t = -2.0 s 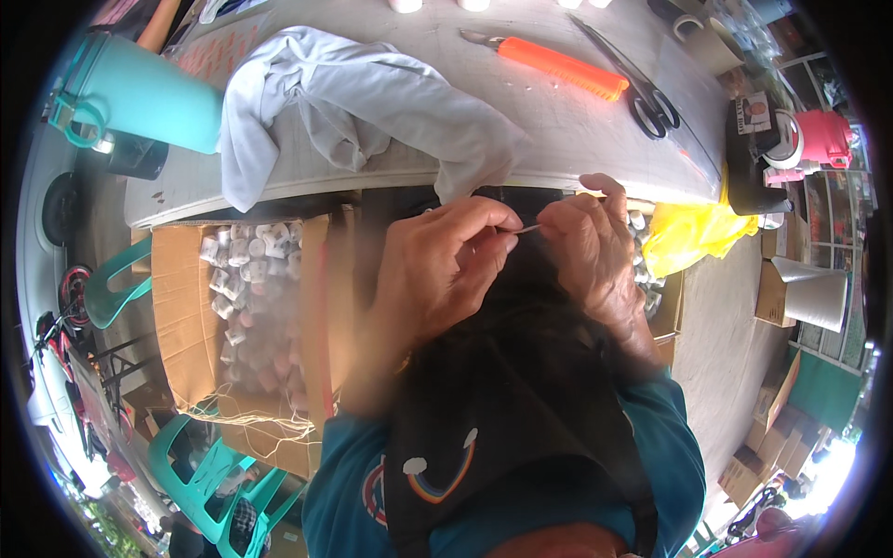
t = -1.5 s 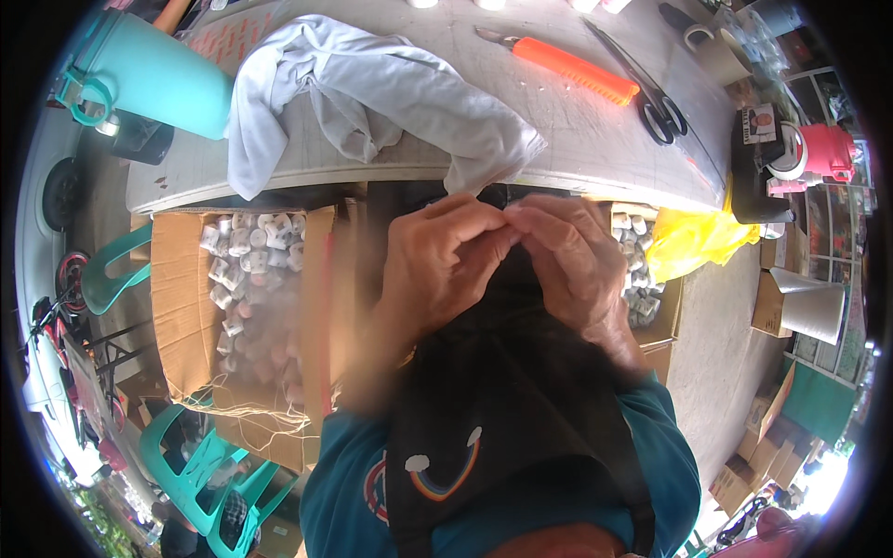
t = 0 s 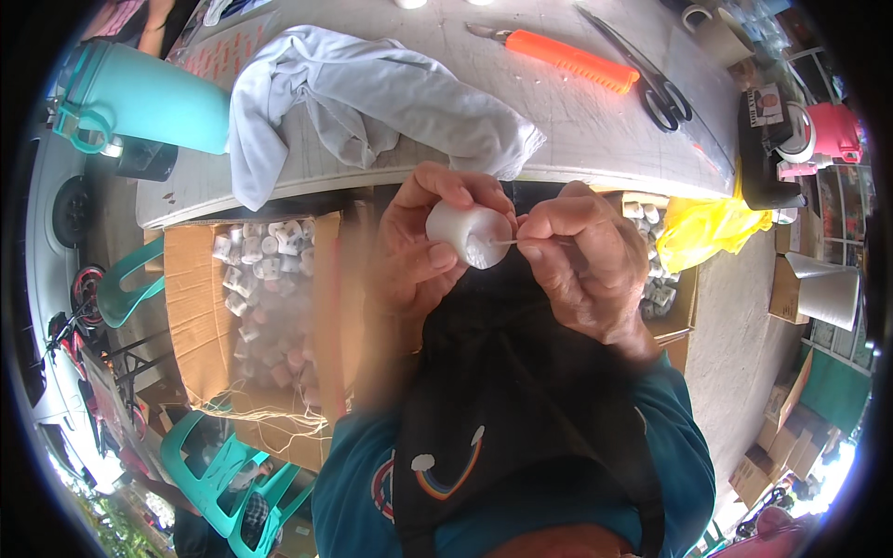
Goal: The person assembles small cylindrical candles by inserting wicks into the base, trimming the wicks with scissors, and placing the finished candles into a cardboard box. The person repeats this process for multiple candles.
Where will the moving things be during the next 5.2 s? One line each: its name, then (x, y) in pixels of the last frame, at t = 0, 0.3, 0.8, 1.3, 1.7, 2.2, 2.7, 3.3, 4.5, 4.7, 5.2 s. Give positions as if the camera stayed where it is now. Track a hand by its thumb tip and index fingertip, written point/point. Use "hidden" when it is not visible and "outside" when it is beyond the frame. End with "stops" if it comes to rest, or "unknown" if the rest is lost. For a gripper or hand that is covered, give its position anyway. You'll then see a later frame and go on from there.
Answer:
small pale pink cylindrical candle: (469, 233) (468, 224) (468, 225) (465, 221) (475, 224) (484, 229) (483, 228) (502, 232) (486, 233) (489, 235) (465, 230)
black-handled scissors: (650, 78) (650, 78) (650, 78) (650, 78) (650, 78) (650, 78) (650, 78) (650, 78) (638, 50) (629, 56) (660, 125)
thin white candle wick: (505, 243) (508, 228) (506, 229) (516, 228) (529, 227) (530, 233) (531, 236) (547, 218) (521, 172) (516, 164) hidden
left hand: (446, 260)/(460, 189) (455, 251)/(462, 182) (460, 250)/(464, 184) (483, 253)/(470, 164) (499, 256)/(467, 148) (506, 264)/(475, 143) (508, 266)/(470, 138) (528, 270)/(474, 131) (471, 226)/(505, 187) (479, 243)/(504, 185) (446, 217)/(480, 186)
right hand: (518, 237)/(532, 223) (522, 222)/(534, 213) (523, 222)/(533, 216) (530, 241)/(529, 214) (544, 237)/(550, 216) (543, 243)/(548, 220) (540, 228)/(552, 225) (537, 241)/(545, 224) (635, 60)/(638, 54) (618, 48)/(624, 42) (654, 92)/(624, 81)

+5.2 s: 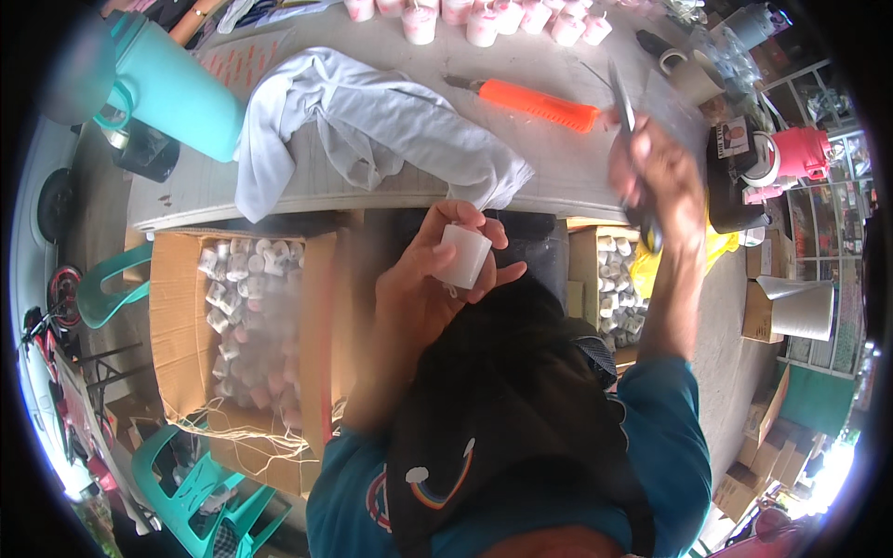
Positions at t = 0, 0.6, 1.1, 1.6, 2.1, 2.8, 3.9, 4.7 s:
small pale pink cylindrical candle: (462, 257) (473, 272) (434, 283) (427, 275) (428, 278) (426, 281) (427, 275) hidden
black-handled scissors: (635, 165) (516, 259) hidden hidden hidden hidden (500, 249) (495, 273)
left hand: (447, 243)/(476, 218) (459, 241)/(488, 232) (445, 307)/(444, 267) (413, 284)/(433, 260) (417, 284)/(435, 262) (421, 294)/(437, 266) (447, 291)/(419, 261) (467, 294)/(463, 260)
right hand: (631, 135)/(604, 126) (523, 253)/(497, 230) (448, 268)/(438, 253) (440, 268)/(431, 255) (438, 271)/(428, 256) (440, 272)/(431, 254) (470, 275)/(465, 260) (476, 272)/(476, 259)

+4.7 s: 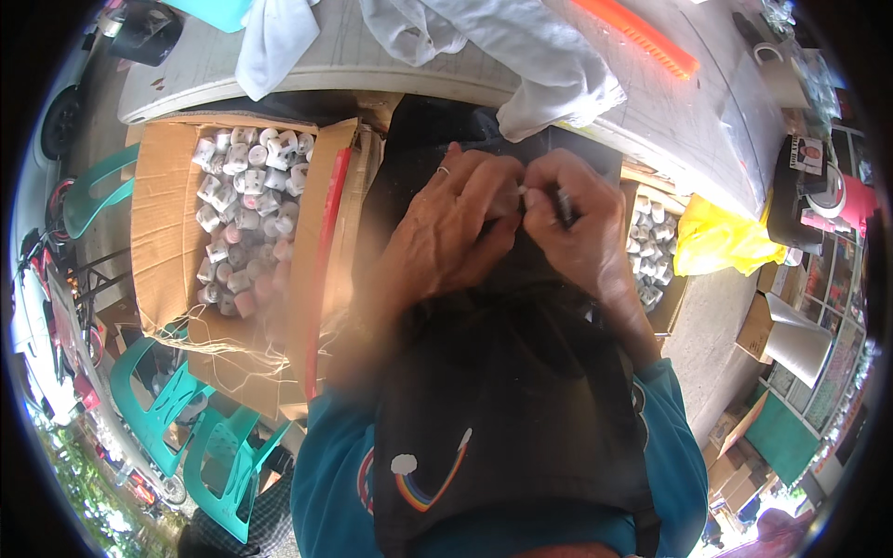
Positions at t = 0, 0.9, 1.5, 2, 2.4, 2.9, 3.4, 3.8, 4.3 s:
small pale pink cylindrical candle: hidden hidden hidden (445, 218) (422, 209) hidden hidden hidden hidden
black-handled scissors: (564, 204) (617, 184) (587, 184) (514, 220) (497, 246) (529, 277) (714, 327) (725, 300) (730, 300)
thin white candle wick: (522, 190) (539, 201) (527, 198) (461, 156) (426, 153) hidden hidden hidden hidden
left hand: (508, 220)/(514, 178) (517, 205)/(518, 206) (512, 204)/(513, 200) (451, 169)/(462, 178) (421, 166)/(431, 169) (503, 174)/(507, 178) (734, 234)/(730, 233) (740, 244)/(733, 244) (741, 248)/(734, 248)
right hand: (526, 196)/(532, 180) (544, 187)/(544, 187) (532, 175)/(534, 183) (512, 239)/(502, 241) (519, 270)/(508, 254) (553, 308)/(537, 281) (684, 344)/(695, 308) (696, 304)/(712, 280) (702, 306)/(712, 283)

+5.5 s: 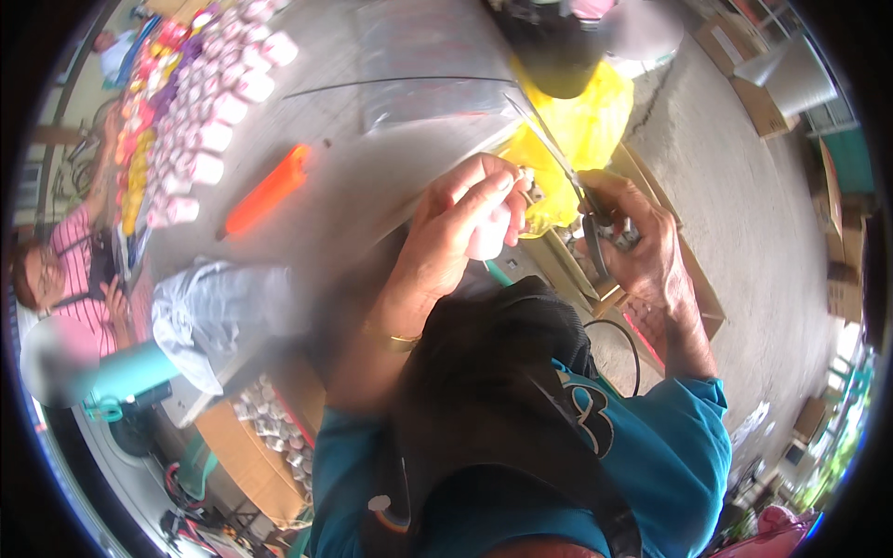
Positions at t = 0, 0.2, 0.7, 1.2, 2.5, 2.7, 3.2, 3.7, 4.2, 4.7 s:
small pale pink cylindrical candle: (488, 232) (425, 269) (314, 372) (337, 368) (362, 329) (355, 339) (357, 394) (364, 381) (336, 372) (347, 356)
black-handled scissors: (576, 186) (490, 151) (332, 167) (353, 175) (348, 128) (348, 118) (349, 96) (436, 137) hidden hidden
thin white candle wick: (525, 177) (434, 223) (289, 356) hidden (383, 281) (371, 300) (341, 352) hidden hidden hidden
left hand: (501, 183)/(524, 188) (423, 257)/(448, 211) (334, 382)/(278, 324) (349, 377)/(302, 334) (359, 359)/(366, 289) (356, 367)/(359, 306) (373, 418)/(362, 365) (383, 403)/(359, 358) (323, 373)/(329, 349) (334, 354)/(343, 338)
right hand: (585, 239)/(586, 177) (533, 194)/(521, 142) (404, 211)/(386, 193) (366, 366)/(366, 358) (384, 126)/(393, 115) (381, 130)/(386, 122) (383, 100)/(384, 87) (359, 57)/(362, 34) (358, 348)/(359, 342) (373, 326)/(374, 329)

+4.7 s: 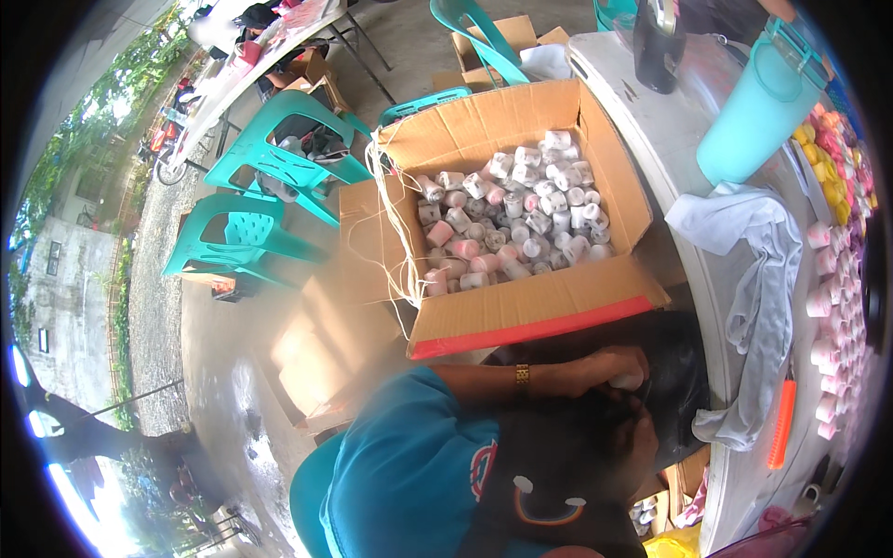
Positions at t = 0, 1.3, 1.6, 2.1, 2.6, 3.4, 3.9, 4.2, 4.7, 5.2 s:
small pale pink cylindrical candle: (627, 377) (628, 388) (633, 376) (633, 376) (626, 373) (633, 378) (643, 398) (618, 414) (626, 402) (657, 395)
thin white candle wick: hidden hidden hidden hidden hidden hidden hidden (613, 445) (617, 432) (654, 432)
left hand: (638, 372)/(643, 377) (623, 388)/(634, 377) (630, 376)/(638, 365) (632, 385)/(644, 371) (622, 385)/(633, 371) (632, 397)/(648, 370) (637, 405)/(667, 388) (629, 424)/(620, 422) (656, 380)/(640, 405) (663, 390)/(671, 384)
right hand: (644, 419)/(631, 401) (629, 405)/(639, 383) (632, 391)/(645, 373) (633, 388)/(643, 377) (626, 381)/(632, 365) (648, 402)/(654, 382) (642, 416)/(653, 401) (608, 446)/(614, 431) (608, 435)/(622, 416) (642, 436)/(661, 405)

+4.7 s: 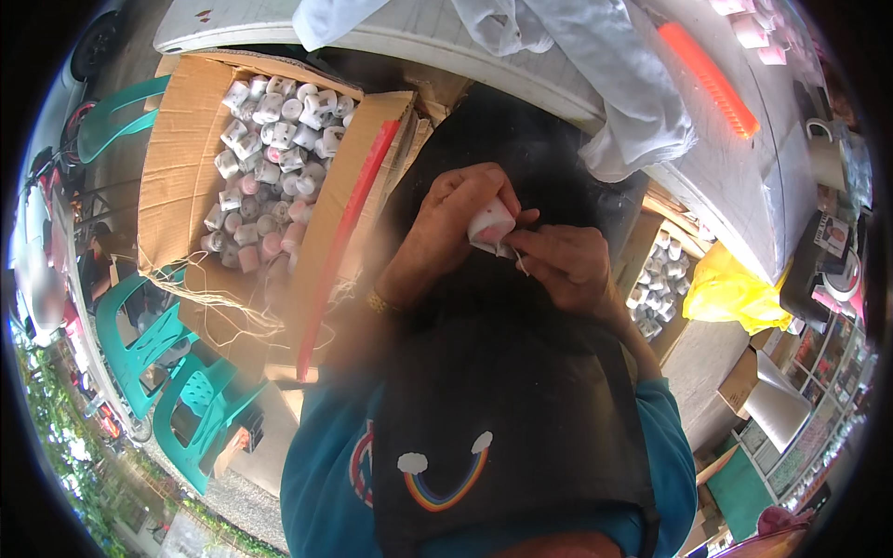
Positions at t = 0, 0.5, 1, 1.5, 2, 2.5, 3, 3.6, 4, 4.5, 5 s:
small pale pink cylindrical candle: (490, 225) (495, 198) (497, 193) (486, 175) (487, 179) (489, 181) (489, 174) (489, 181) (503, 203) (508, 216) (488, 190)
thin white candle wick: (518, 258) (546, 231) (545, 192) hidden hidden hidden hidden hidden hidden hidden hidden
left hand: (496, 173)/(511, 211) (485, 192)/(507, 166) (520, 212)/(516, 161) (511, 187)/(488, 151) (509, 182)/(488, 158) (508, 190)/(489, 162) (518, 175)/(485, 157) (510, 182)/(487, 166) (524, 197)/(500, 176) (534, 217)/(537, 209) (529, 202)/(508, 161)
right hand: (519, 263)/(507, 237) (544, 241)/(530, 192) (550, 215)/(530, 167) (523, 199)/(508, 168) (516, 196)/(506, 173) (514, 194)/(504, 169) (517, 194)/(509, 174) (512, 194)/(503, 173) (505, 188)/(504, 172) (536, 202)/(523, 186) (571, 223)/(564, 185)

